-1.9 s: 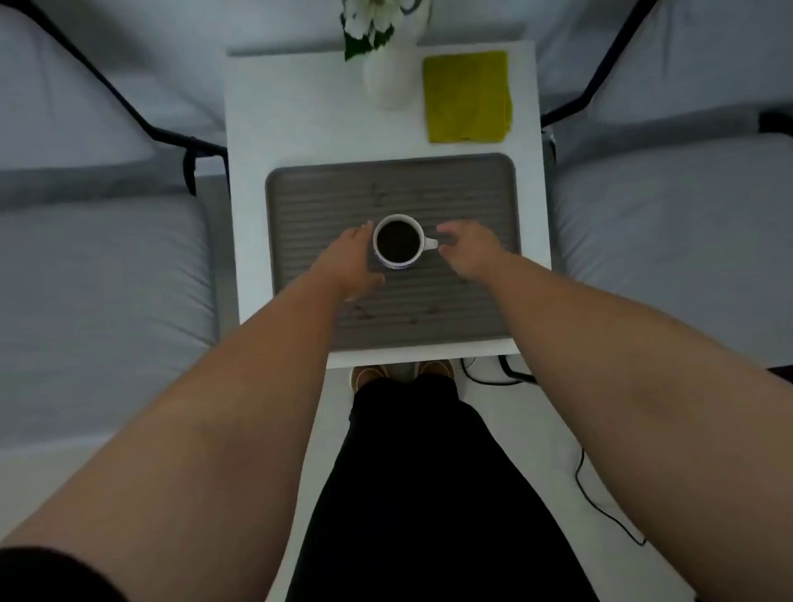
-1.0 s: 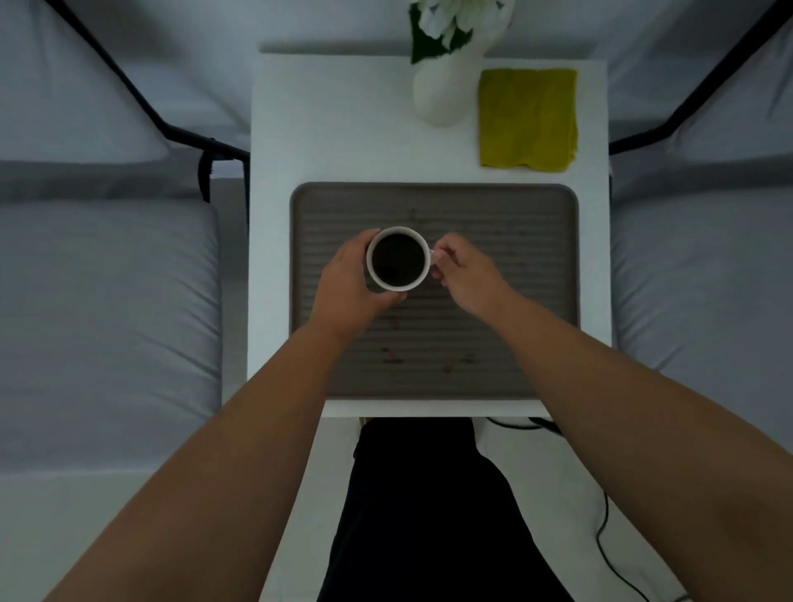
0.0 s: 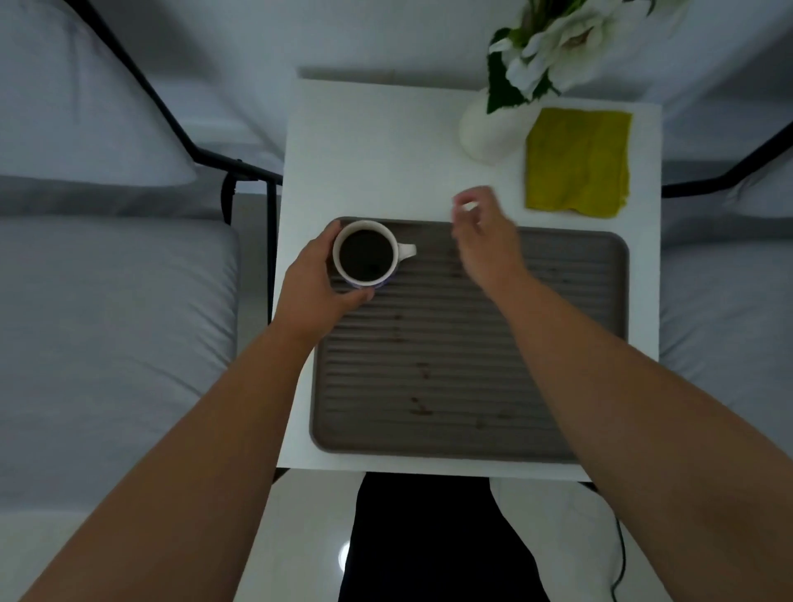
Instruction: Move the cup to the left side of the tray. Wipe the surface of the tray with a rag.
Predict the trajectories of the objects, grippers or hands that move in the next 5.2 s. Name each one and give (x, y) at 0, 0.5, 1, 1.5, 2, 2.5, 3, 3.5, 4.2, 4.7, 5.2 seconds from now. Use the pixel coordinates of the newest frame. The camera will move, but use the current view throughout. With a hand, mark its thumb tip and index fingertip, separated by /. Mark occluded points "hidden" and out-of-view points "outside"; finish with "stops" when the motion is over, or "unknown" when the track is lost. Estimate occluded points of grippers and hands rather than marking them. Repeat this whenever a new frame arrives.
yellow rag: (577, 161) (577, 160) (620, 165) (473, 305) (522, 285) (519, 284) (515, 277) (527, 307) (518, 327) (442, 315) (545, 347)
left hand: (380, 293)/(356, 224) (332, 310)/(312, 269) (325, 322)/(306, 288) (375, 376)/(336, 330) (379, 378)/(338, 330) stops
right hand: (459, 207)/(456, 204) (566, 193)/(638, 173) (629, 155)/(631, 163) (451, 342)/(442, 315) (508, 287)/(511, 271) (505, 277)/(497, 255) (499, 273)/(488, 247) (493, 292)/(511, 276) (510, 314)/(507, 301) (444, 309)/(434, 289) (543, 333)/(541, 328)

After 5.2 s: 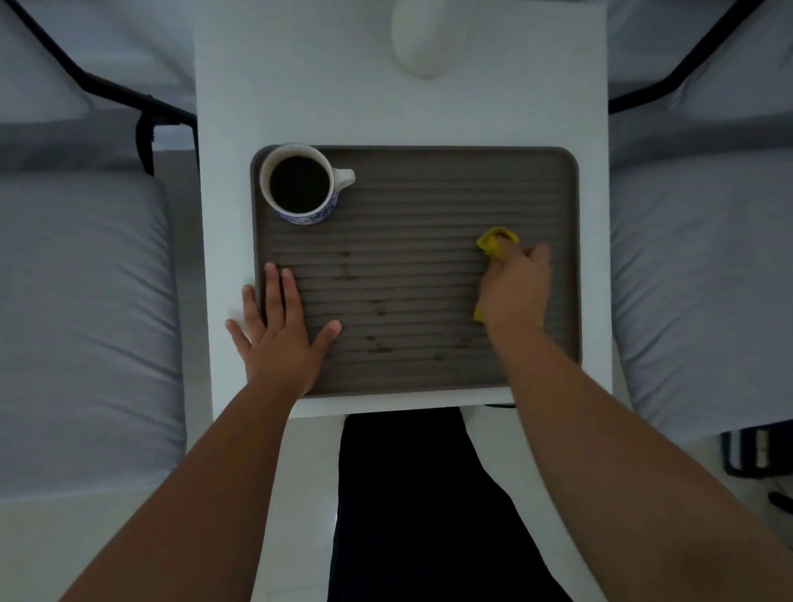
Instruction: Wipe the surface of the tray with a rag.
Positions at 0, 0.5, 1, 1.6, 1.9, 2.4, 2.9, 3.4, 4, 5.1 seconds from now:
yellow rag: (498, 269) (348, 265) (485, 283) (389, 299) (357, 308) (540, 330) (386, 335) (370, 313) (461, 322) (487, 346)
left hand: (334, 318)/(283, 269) (335, 319)/(283, 271) (336, 319)/(281, 270) (334, 321)/(281, 271) (270, 320)/(248, 277) (265, 319)/(256, 285) (268, 317)/(258, 294) (268, 318)/(258, 295) (267, 319)/(253, 283) (268, 318)/(263, 319)
right hand: (496, 256)/(494, 252) (321, 267)/(307, 240) (485, 274)/(461, 256) (369, 306)/(363, 271) (350, 311)/(325, 290) (551, 323)/(542, 296) (369, 342)/(361, 306) (375, 306)/(372, 278) (479, 304)/(473, 284) (491, 340)/(493, 312)

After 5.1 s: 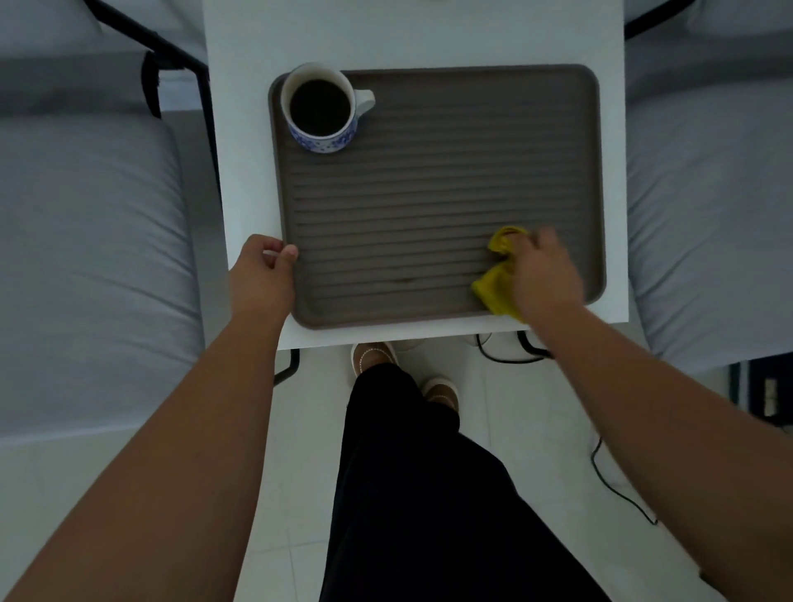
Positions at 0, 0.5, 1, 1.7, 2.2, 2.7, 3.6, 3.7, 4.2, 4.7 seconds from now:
gray-brown ribbed tray: (441, 195) (441, 195) (442, 193) (441, 195) (441, 198) (434, 173) (437, 179) (437, 179) (439, 178) (440, 172)
yellow rag: (506, 272) (425, 281) (468, 288) (333, 292) (530, 280) (545, 166) (501, 134) (473, 161) (446, 168) (464, 183)
left hand: (288, 245)/(282, 248) (288, 243)/(283, 245) (290, 243)/(283, 246) (291, 241)/(287, 248) (292, 244)/(287, 248) (298, 245)/(278, 212) stops
right hand: (509, 264)/(510, 238) (428, 277)/(427, 256) (468, 279)/(457, 263) (317, 300)/(310, 273) (528, 286)/(518, 265) (554, 170)/(550, 146) (506, 135)/(504, 121) (459, 146)/(456, 130) (453, 166)/(425, 145) (449, 180)/(443, 145)

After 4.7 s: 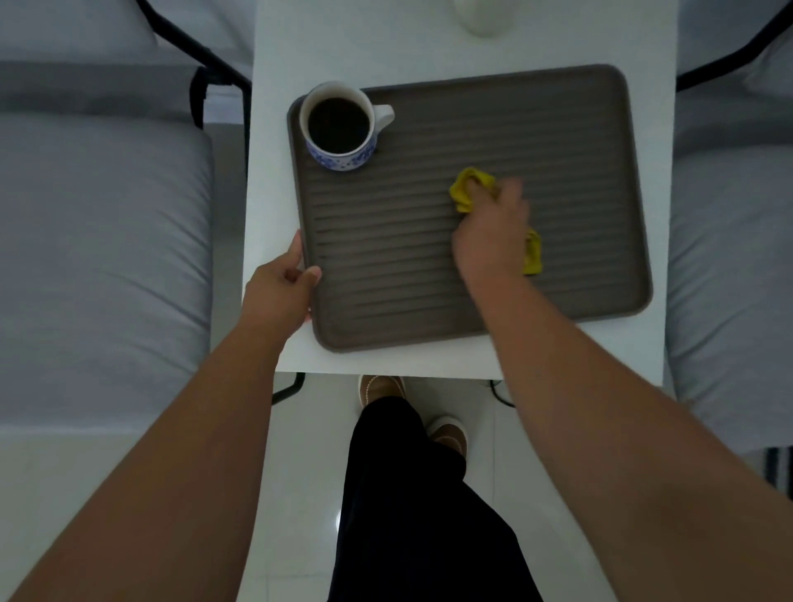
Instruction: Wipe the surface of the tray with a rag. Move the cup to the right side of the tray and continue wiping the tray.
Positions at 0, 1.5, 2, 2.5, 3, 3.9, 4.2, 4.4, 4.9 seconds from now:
blue and white coffee cup: (338, 127) (349, 114) (445, 92) (562, 130) (561, 141) stops
yellow rag: (494, 221) (424, 235) (424, 235) (424, 235) (424, 235) (430, 170) (374, 177) (355, 170) (345, 155)
right hand: (479, 216)/(477, 180) (391, 117)/(393, 137) (489, 111)/(482, 126) (598, 154)/(591, 166) (556, 187)/(559, 174) (439, 185)/(433, 150) (368, 176)/(364, 149) (361, 168)/(355, 144) (341, 158)/(336, 120)

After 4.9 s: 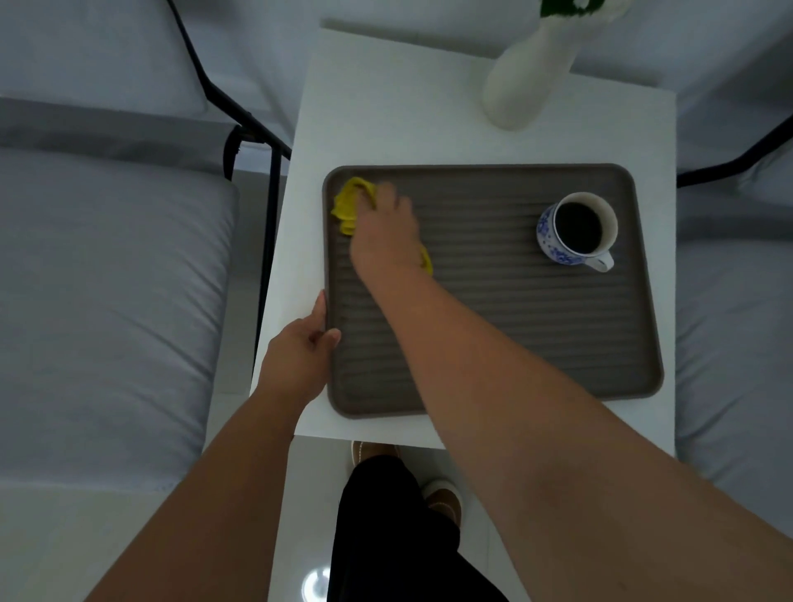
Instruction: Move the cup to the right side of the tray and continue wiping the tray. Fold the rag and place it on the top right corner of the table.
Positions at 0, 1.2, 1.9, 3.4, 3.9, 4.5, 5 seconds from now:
yellow rag: (373, 222) (377, 311) (446, 367) (765, 186) (695, 148) (616, 123) (627, 122)
left hand: (333, 330)/(328, 288) (324, 339)/(328, 295) (322, 330)/(315, 294) (740, 121)/(713, 135) (703, 116)/(688, 66) (594, 139)/(595, 93) (553, 164)/(561, 147)
right hand: (370, 226)/(368, 190) (377, 332)/(348, 301) (444, 363)/(423, 340) outside (735, 155)/(759, 117) (653, 127)/(654, 112) (662, 203)/(654, 203)

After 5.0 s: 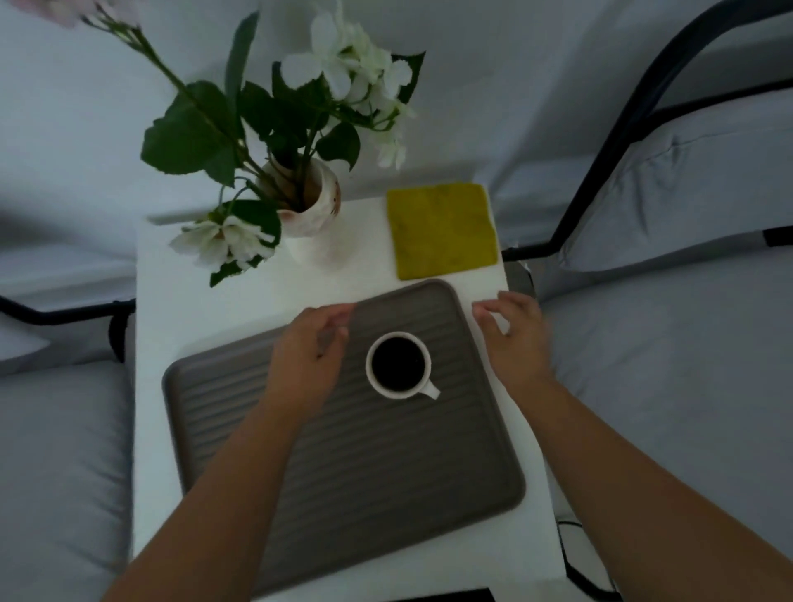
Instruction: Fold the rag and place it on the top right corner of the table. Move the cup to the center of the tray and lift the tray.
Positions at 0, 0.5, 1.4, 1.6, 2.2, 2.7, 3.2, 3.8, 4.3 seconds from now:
blue and white coffee cup: (399, 365) (402, 356) (394, 363) (374, 381) (332, 413) (334, 412) (313, 427) (59, 526) outside
gray-brown ribbed tray: (342, 429) (342, 429) (338, 423) (336, 420) (334, 420) (345, 411) (324, 427) (124, 544) outside
left hand: (342, 327)/(350, 305) (205, 471)/(201, 454) (184, 495)/(178, 455) (179, 483)/(177, 443) (172, 469)/(170, 432) (170, 457)/(178, 451) (134, 470)/(142, 467) outside unknown
right hand: (477, 312)/(475, 309) (433, 374)/(430, 365) (425, 386)/(412, 401) (408, 396)/(397, 417) (363, 426)/(356, 438) (473, 416)/(494, 397) (479, 427)/(483, 404) (377, 456)/(376, 402) outside

